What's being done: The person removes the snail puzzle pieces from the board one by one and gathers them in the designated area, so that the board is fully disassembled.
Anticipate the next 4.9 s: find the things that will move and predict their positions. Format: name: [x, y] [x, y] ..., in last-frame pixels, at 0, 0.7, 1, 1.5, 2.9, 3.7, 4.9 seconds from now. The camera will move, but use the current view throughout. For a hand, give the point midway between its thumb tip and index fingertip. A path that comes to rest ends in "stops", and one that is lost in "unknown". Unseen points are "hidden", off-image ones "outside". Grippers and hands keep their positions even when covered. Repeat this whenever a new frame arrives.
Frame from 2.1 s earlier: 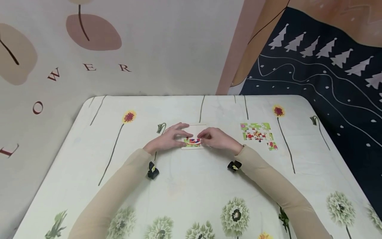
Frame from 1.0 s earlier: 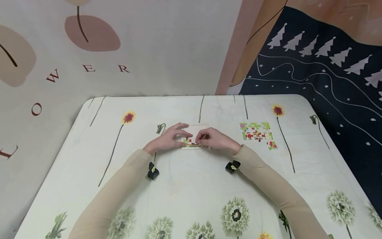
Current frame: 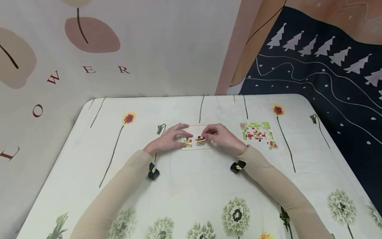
puzzle piece with red and purple stripes: [201, 140] [215, 134] [220, 132] [233, 132] [257, 137] [261, 145] [261, 146]
right hand: [198, 136] [212, 130] [216, 128] [230, 128] [254, 132] [256, 142] [253, 138]

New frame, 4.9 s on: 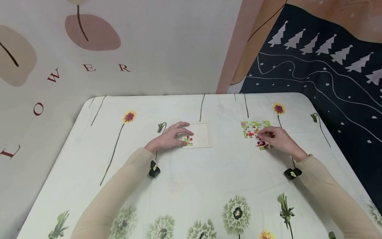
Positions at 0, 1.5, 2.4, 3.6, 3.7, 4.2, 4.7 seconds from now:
green corner puzzle piece: [189, 141] [189, 141] [188, 141] [190, 141] [192, 140] [201, 137] [213, 135]
left hand: [184, 140] [180, 131] stops
right hand: [254, 137] [203, 136] [184, 137] [187, 136] [188, 135] [197, 132] [209, 130]

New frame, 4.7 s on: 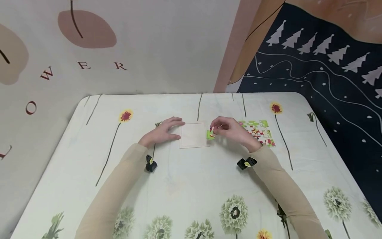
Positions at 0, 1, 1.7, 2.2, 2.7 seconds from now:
green corner puzzle piece: [211, 134] [238, 135] [248, 143] stops
right hand: [207, 129] [235, 130] [244, 139] [244, 142] [244, 142]

